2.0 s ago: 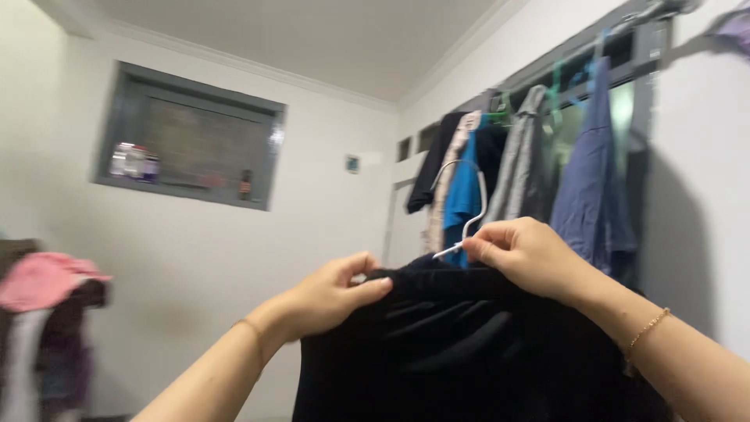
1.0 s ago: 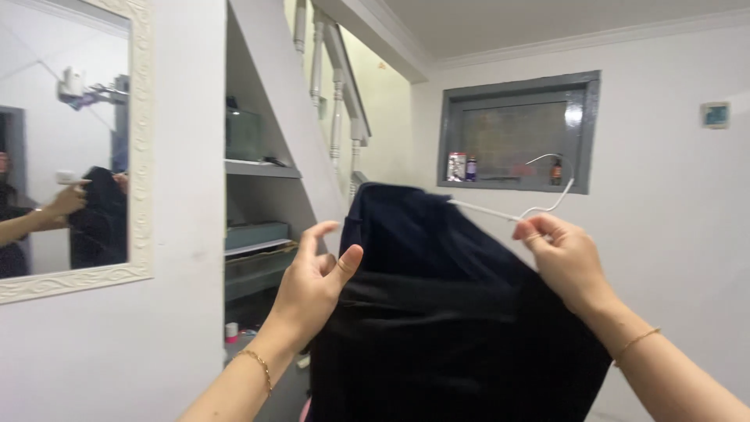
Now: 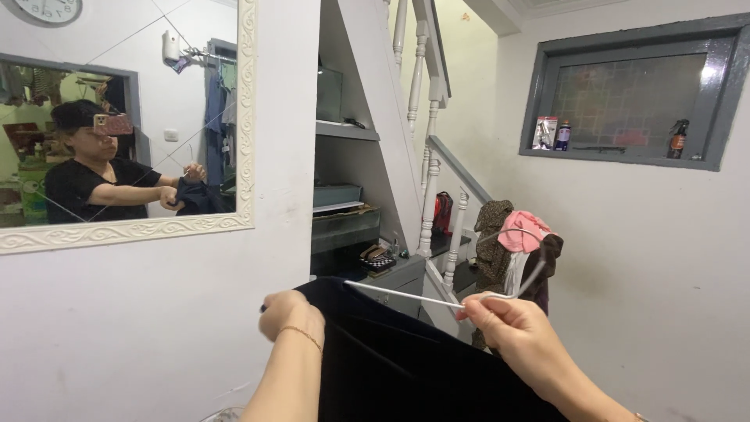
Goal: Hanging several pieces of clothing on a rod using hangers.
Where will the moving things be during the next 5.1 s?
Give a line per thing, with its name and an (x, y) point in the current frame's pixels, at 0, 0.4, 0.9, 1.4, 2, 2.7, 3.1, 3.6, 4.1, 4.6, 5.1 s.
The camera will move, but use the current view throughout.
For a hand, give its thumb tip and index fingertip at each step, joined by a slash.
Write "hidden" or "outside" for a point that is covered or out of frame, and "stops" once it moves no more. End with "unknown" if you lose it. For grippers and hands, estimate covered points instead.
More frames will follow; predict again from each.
black and navy clothing: (404, 363) (429, 365) (447, 385) (445, 411) outside outside outside outside outside outside hidden
white wire hanger: (466, 306) (465, 293) (472, 305) (550, 285) (480, 342) outside outside outside outside outside outside
left hand: (270, 296)/(291, 299) (394, 272)/(339, 239) (360, 288)/(365, 308) (352, 326)/(382, 333) (191, 319)/(188, 323) outside outside outside outside outside outside
right hand: (473, 307)/(462, 319) (469, 295)/(456, 306) (473, 305)/(475, 306) (573, 257)/(561, 265) (492, 319)/(484, 323) outside outside outside outside outside outside

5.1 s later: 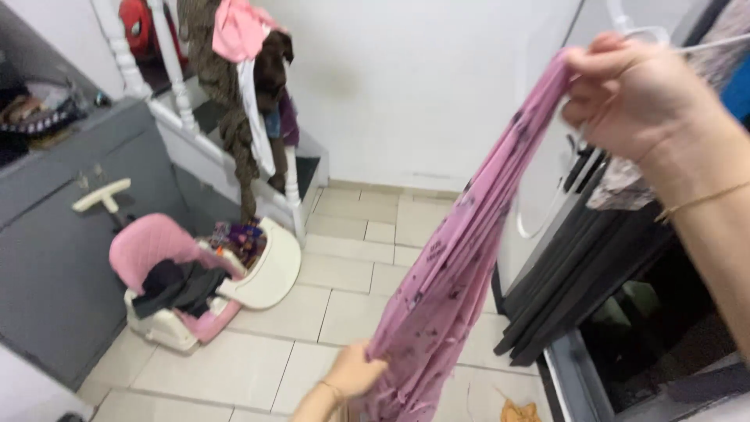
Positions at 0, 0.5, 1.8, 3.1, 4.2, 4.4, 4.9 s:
white wire hanger: (609, 82) outside (695, 145) (656, 84) (500, 232) (501, 236) (485, 248)
pink printed dress: (451, 270) (512, 215) (539, 223) (510, 221) (451, 315) (452, 322) (441, 329)
left hand: (384, 364)/(386, 355) (262, 245)/(255, 223) (554, 25)/(575, 68) (378, 108)/(366, 136) outside outside unknown
right hand: (562, 57)/(597, 66) outside (741, 103)/(698, 133) (687, 58)/(651, 104) (505, 225)/(507, 235) (508, 228)/(508, 238) (492, 240)/(493, 247)

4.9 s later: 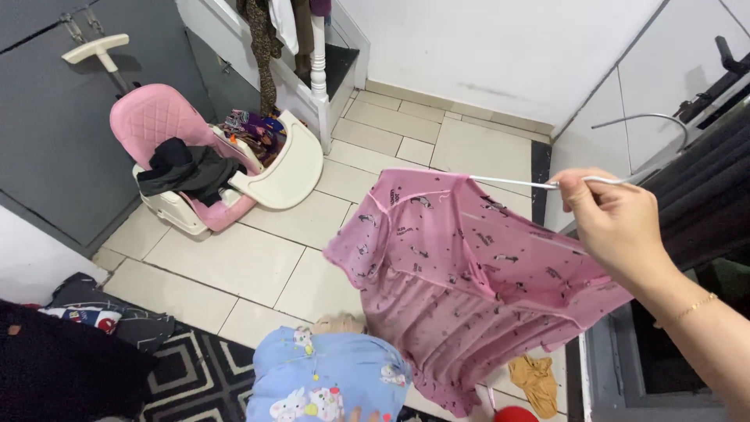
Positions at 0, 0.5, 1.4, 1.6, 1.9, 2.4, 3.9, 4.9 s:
white wire hanger: (548, 185) (545, 185) (559, 146) (598, 149) (599, 130) (575, 140) (749, 300) (740, 195)
pink printed dress: (463, 275) (463, 275) (539, 303) (524, 274) (543, 317) (558, 341) (623, 353) (609, 317)
light blue printed pants: (325, 382) (325, 371) (465, 222) (432, 222) (465, 273) (443, 284) (498, 297) (701, 223)
right hand: (564, 175)/(558, 185) (560, 179)/(553, 185) (520, 143)/(527, 136) (544, 132)/(564, 134) (554, 115)/(575, 128) (575, 132)/(574, 156) outside outside

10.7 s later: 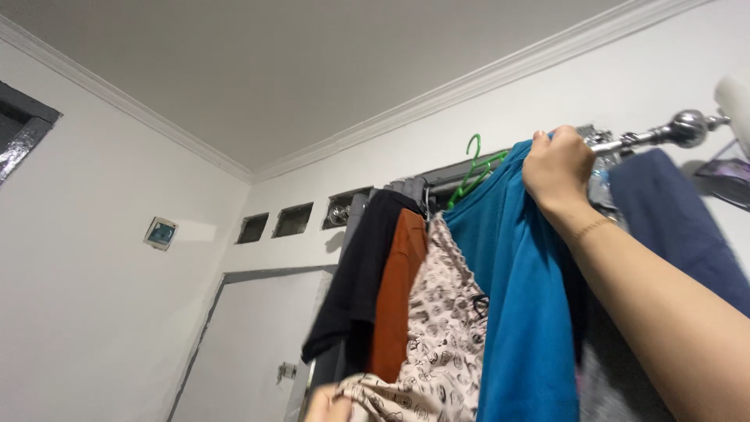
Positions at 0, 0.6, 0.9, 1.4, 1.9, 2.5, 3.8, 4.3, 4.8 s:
green plastic hanger: (478, 173) (462, 274) outside outside hidden hidden hidden hidden hidden
teal garment: (521, 287) outside hidden hidden hidden hidden hidden hidden hidden
beige patterned shorts: (434, 340) outside hidden hidden hidden hidden hidden hidden hidden
left hand: (347, 391)/(349, 386) (213, 344)/(243, 393) unknown
right hand: (536, 128)/(548, 138) (685, 320)/(645, 329) outside outside unknown

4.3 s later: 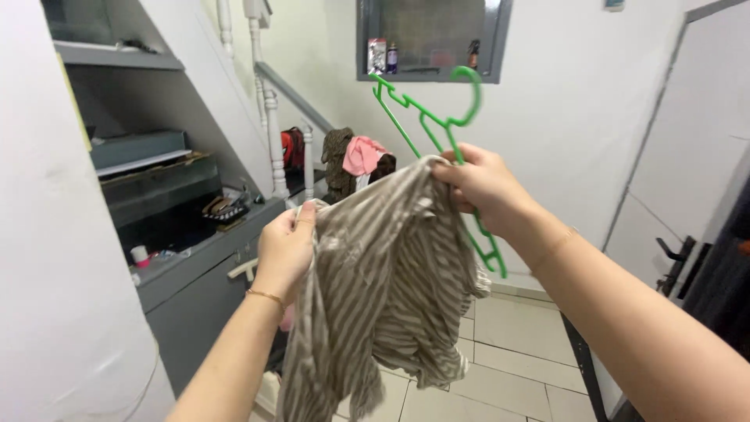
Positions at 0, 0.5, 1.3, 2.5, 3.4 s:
green plastic hanger: (439, 152) (472, 164) (630, 101) (667, 243) outside
gray striped garment: (381, 287) (429, 260) (515, 283) (615, 286) outside
left hand: (312, 207)/(315, 223) (415, 305)/(399, 268) (510, 156)/(503, 162) (501, 119)/(481, 119) (732, 122)/(677, 130)
right hand: (435, 166)/(432, 163) (456, 134)/(458, 138) (604, 167)/(576, 174) (721, 283)/(706, 273) outside

